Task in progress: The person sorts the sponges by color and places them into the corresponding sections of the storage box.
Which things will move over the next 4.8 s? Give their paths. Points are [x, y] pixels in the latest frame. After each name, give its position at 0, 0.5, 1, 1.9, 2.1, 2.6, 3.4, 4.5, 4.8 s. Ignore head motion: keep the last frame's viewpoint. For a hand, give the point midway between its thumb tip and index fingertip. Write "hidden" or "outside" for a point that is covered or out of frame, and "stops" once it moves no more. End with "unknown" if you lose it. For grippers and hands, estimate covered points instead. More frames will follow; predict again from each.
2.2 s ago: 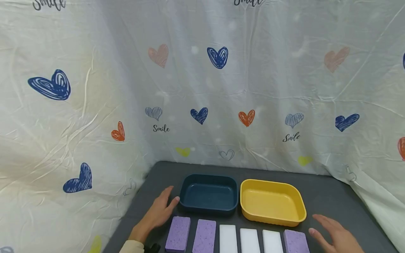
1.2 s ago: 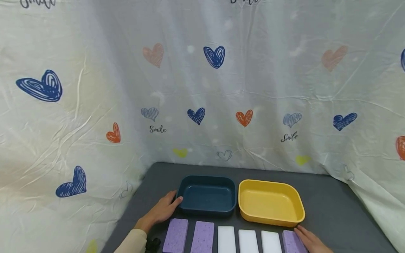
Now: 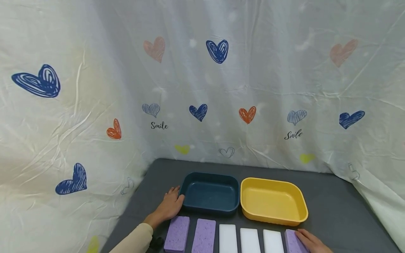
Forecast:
purple sponge: [294, 242] [299, 241] [299, 234] [277, 207] [273, 204] [261, 196] [238, 188] [220, 192] [219, 193]
right hand: [280, 239] [284, 237] [284, 231] [262, 205] [258, 201] [247, 194] [227, 187] [208, 190] [207, 192]

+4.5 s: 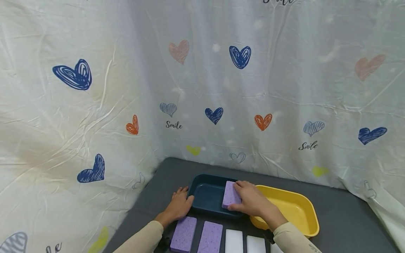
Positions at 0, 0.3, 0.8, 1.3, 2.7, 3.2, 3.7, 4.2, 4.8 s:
right hand: [218, 193] [217, 195] [216, 198] [216, 199] [213, 195] [211, 199] [208, 207] [203, 217] [200, 229]

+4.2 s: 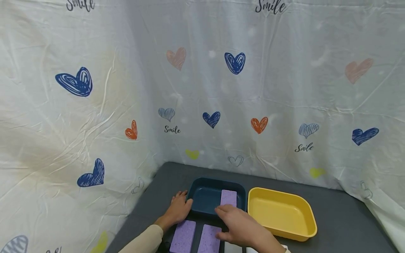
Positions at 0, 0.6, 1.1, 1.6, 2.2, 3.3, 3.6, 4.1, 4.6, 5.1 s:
purple sponge: [209, 239] [209, 239] [209, 239] [208, 240] [208, 239] [207, 238] [208, 237] [210, 234] [211, 230] [211, 218]
right hand: [202, 220] [199, 231] [196, 236] [195, 241] [196, 241] [195, 240] [194, 238] [195, 233] [197, 227] [199, 215]

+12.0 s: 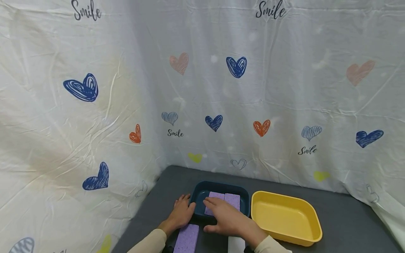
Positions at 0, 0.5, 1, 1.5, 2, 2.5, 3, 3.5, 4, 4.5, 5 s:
purple sponge: [187, 239] [187, 239] [187, 239] [187, 239] [187, 239] [184, 240] [184, 240] [186, 240] [188, 239] [189, 239] [196, 238]
right hand: [191, 212] [185, 222] [181, 230] [180, 234] [178, 236] [177, 238] [176, 239] [178, 239] [179, 239] [178, 240] [183, 239]

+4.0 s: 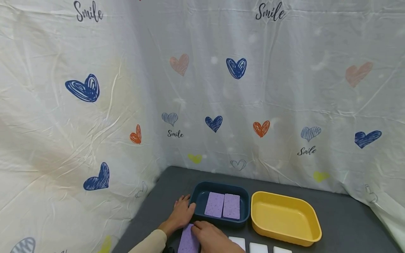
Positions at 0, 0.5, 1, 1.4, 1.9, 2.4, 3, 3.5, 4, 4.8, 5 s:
purple sponge: [189, 240] [189, 240] [196, 238] [202, 233] [210, 223] [216, 212] [220, 203] [221, 201] [221, 203] stops
right hand: [179, 240] [179, 240] [184, 239] [190, 230] [198, 220] [205, 210] [209, 201] [210, 199] [210, 201] stops

